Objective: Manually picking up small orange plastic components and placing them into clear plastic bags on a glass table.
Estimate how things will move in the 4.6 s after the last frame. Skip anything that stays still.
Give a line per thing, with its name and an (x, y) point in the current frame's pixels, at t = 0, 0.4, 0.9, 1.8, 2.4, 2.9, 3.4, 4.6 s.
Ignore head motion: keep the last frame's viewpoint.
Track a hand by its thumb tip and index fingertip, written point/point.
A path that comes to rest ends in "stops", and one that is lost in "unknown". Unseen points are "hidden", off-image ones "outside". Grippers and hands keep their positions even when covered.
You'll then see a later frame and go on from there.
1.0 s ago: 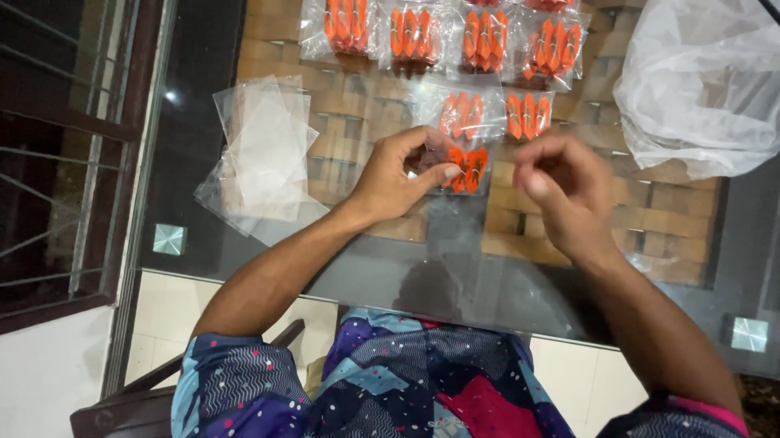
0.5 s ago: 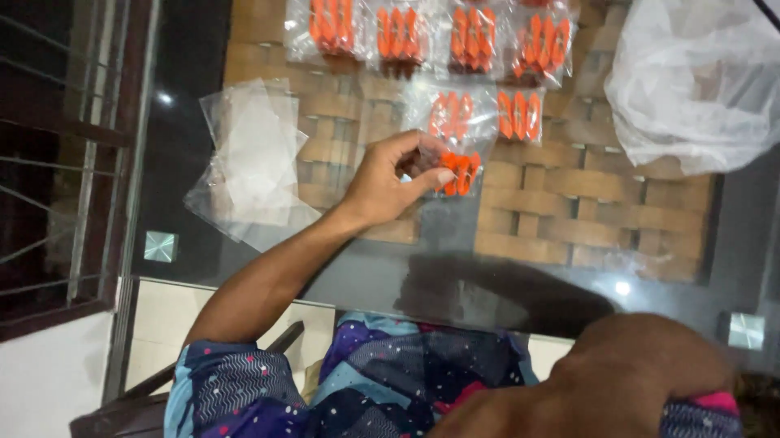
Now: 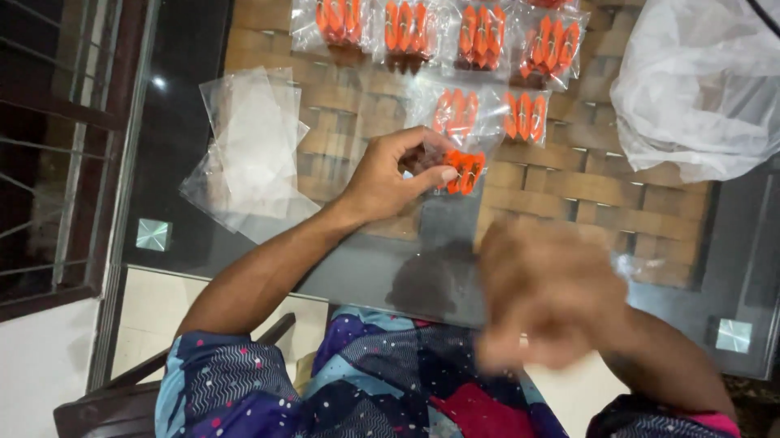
clear plastic bag of orange clips: (462, 172) (471, 183) (478, 183) (474, 176) (471, 153) (471, 162) (466, 168) (480, 152)
left hand: (453, 172)/(450, 149) (460, 184)/(459, 164) (462, 196)/(443, 107) (459, 182)/(454, 119) (449, 177)/(439, 106) (452, 167)/(448, 156) (451, 155)/(453, 131) (451, 163)/(440, 95)
right hand: (497, 336)/(500, 326) (486, 192)/(501, 154) (468, 195)/(476, 166) (472, 196)/(492, 173) (467, 197)/(500, 143) (480, 187)/(491, 153) (475, 191)/(486, 168) (488, 182)/(520, 135)

